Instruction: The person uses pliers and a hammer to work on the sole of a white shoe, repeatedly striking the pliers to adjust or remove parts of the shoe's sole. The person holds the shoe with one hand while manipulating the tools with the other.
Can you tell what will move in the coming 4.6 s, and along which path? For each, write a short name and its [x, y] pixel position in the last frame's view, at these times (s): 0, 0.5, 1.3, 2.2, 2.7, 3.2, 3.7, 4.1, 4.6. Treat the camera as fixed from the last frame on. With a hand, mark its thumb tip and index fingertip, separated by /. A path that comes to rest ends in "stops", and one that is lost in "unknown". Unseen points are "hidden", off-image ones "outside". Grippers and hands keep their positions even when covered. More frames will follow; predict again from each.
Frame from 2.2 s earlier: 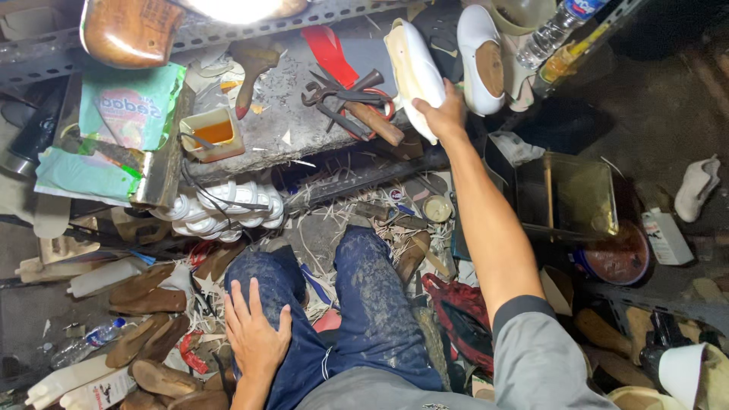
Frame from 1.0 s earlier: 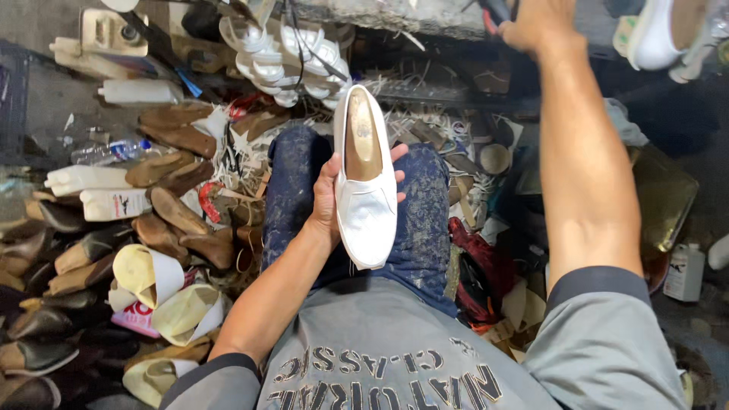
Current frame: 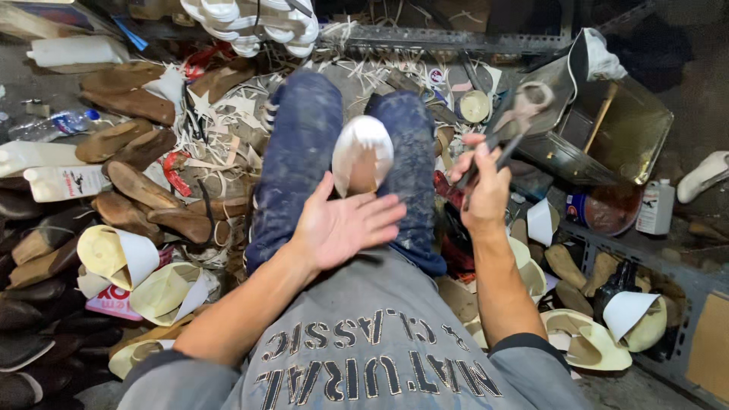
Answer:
white shoe on wooden last: [362, 157] [365, 146] [363, 146] [385, 158] [389, 157] [388, 138] [401, 134] [398, 132] [395, 159]
metal pincer pliers with black handles: [507, 131] [440, 173] [446, 179] [447, 185] [443, 198] [439, 197] [419, 164] [432, 161] [452, 194]
left hand: [330, 164]/[382, 179] [367, 140]/[344, 119] [366, 143]/[350, 99] [411, 165]/[419, 127] [409, 160]/[415, 122] [392, 103]/[389, 103] [397, 112]/[395, 115] [400, 118]/[395, 118] [399, 178]/[412, 136]
right hand: [482, 146]/[469, 137] [427, 177]/[411, 172] [426, 184]/[410, 184] [471, 208]/[467, 180] [460, 223]/[457, 208] [434, 210]/[423, 216] [435, 181]/[403, 169] [438, 175]/[420, 188] [462, 212]/[450, 208]

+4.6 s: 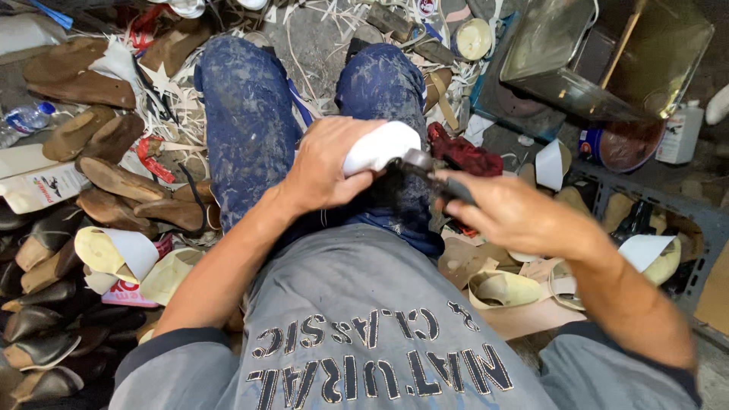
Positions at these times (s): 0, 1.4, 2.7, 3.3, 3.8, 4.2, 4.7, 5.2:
white shoe on wooden last: [367, 150] [359, 130] [373, 146] [365, 143] [365, 139] [358, 128] [329, 163] [324, 171]
metal pincer pliers with black handles: [439, 178] [413, 196] [451, 191] [424, 190] [443, 187] [414, 173] [425, 195] [423, 197]
left hand: [375, 170]/[382, 123] [358, 138]/[363, 95] [386, 166]/[389, 119] [372, 167]/[389, 114] [396, 164]/[407, 116] [366, 154]/[384, 94] [347, 218]/[307, 160] [336, 221]/[349, 182]
right hand: [449, 206]/[436, 199] [412, 215]/[400, 205] [447, 203]/[454, 226] [424, 215]/[402, 201] [446, 215]/[439, 192] [415, 202]/[415, 183] [417, 222]/[410, 208] [412, 220]/[408, 204]

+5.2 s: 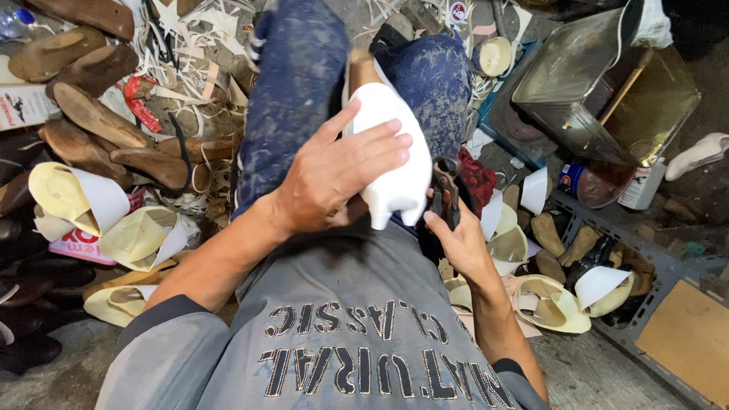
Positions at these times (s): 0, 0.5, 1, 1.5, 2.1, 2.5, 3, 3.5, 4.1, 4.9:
white shoe on wooden last: [385, 142] [374, 117] [360, 86] [368, 107] [369, 109] [373, 115] [372, 116] [367, 122] [391, 133] [404, 119]
metal pincer pliers with black handles: [445, 191] [476, 196] [458, 190] [465, 174] [465, 175] [462, 175] [464, 173] [468, 180] [455, 172] [490, 115]
left hand: [390, 196]/[415, 159] [399, 206]/[398, 200] [322, 76]/[375, 61] [337, 81]/[379, 73] [337, 93]/[381, 84] [343, 106]/[385, 87] [342, 106]/[385, 90] [331, 103]/[383, 95] [358, 171]/[376, 160] [410, 143]/[418, 83]
right hand: [430, 212]/[428, 196] [462, 207]/[462, 188] [458, 186]/[448, 172] [469, 169]/[458, 162] [469, 176]/[459, 168] [464, 169]/[454, 163] [463, 170]/[454, 164] [468, 176]/[458, 166] [441, 179]/[439, 161] [464, 145]/[461, 125]

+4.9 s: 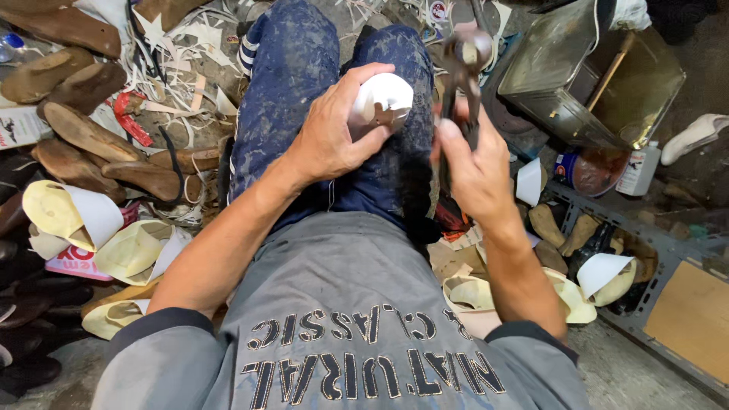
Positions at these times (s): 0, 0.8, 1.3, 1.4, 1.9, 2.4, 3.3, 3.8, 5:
white shoe on wooden last: [378, 108] [399, 109] [376, 94] [375, 96] [392, 97] [399, 99] [389, 89] [367, 97] [395, 99]
metal pincer pliers with black handles: [461, 97] [442, 159] [412, 153] [415, 162] [444, 157] [443, 150] [416, 135] outside [429, 139]
left hand: [387, 132]/[388, 70] [387, 138]/[406, 78] [379, 121]/[387, 58] [381, 116]/[387, 55] [388, 97]/[398, 64] [388, 102]/[410, 69] [373, 85]/[395, 55] [358, 47]/[370, 12] [388, 131]/[403, 57]
right hand: [438, 128]/[435, 109] [450, 179]/[437, 185] [419, 171]/[415, 158] [420, 182]/[413, 168] [453, 186]/[427, 157] [452, 172]/[439, 176] [416, 159]/[417, 178] outside [434, 157]/[418, 177]

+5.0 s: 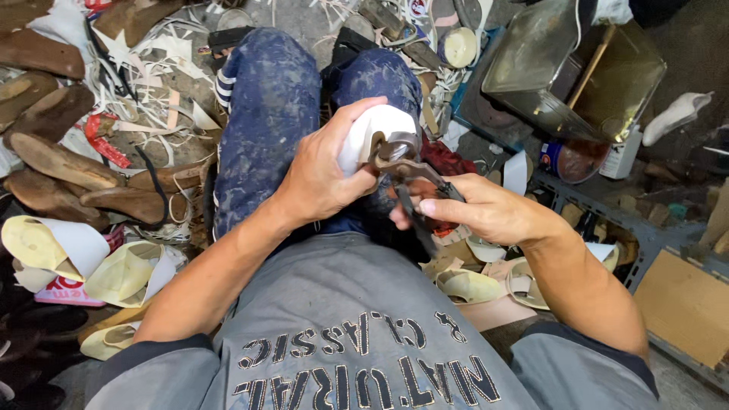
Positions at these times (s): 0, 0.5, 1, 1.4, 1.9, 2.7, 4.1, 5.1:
white shoe on wooden last: [376, 139] [374, 140] [380, 157] [369, 146] [384, 149] [400, 169] [401, 111] [397, 124]
metal pincer pliers with black handles: [412, 184] [450, 198] [442, 202] [441, 233] [423, 215] [462, 264] [431, 182] [478, 218]
left hand: [371, 171]/[382, 99] [379, 158]/[375, 97] [378, 181]/[391, 123] [384, 170]/[375, 110] [379, 180]/[420, 137] [429, 207]/[456, 179] [381, 150]/[432, 79] [403, 173]/[470, 119]
right hand: [418, 205]/[404, 222] [462, 226]/[431, 205] [447, 219]/[442, 239] [453, 260]/[439, 222] [431, 270]/[403, 235] [465, 290]/[451, 296] [433, 215]/[417, 192] [475, 245]/[470, 253]

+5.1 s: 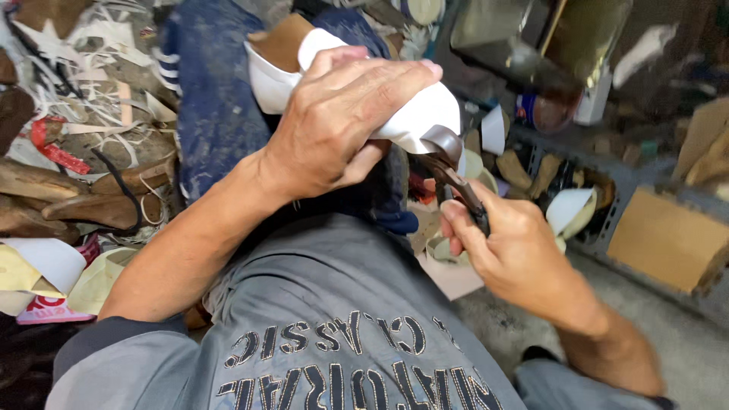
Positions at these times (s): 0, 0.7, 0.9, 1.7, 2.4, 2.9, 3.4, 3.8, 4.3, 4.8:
white shoe on wooden last: [355, 89] [347, 84] [341, 118] [315, 137] [303, 155] [296, 130] [301, 121] [309, 104] [312, 100] [318, 103]
metal pincer pliers with black handles: [453, 182] [426, 161] [419, 187] [406, 193] [385, 206] [372, 213] stops
hammer with wooden handle: hidden hidden hidden hidden hidden hidden hidden [481, 86] [476, 71] [466, 41]
left hand: [370, 142]/[430, 75] [352, 137]/[406, 59] [346, 172]/[401, 101] [378, 178]/[378, 125] [351, 258]/[340, 240] [359, 126]/[337, 39] [351, 118]/[322, 38] [358, 109]/[325, 29] stops
right hand: [450, 209]/[446, 218] [410, 193]/[397, 182] [409, 208]/[405, 215] [392, 225]/[392, 216] [412, 104]/[405, 68] unknown

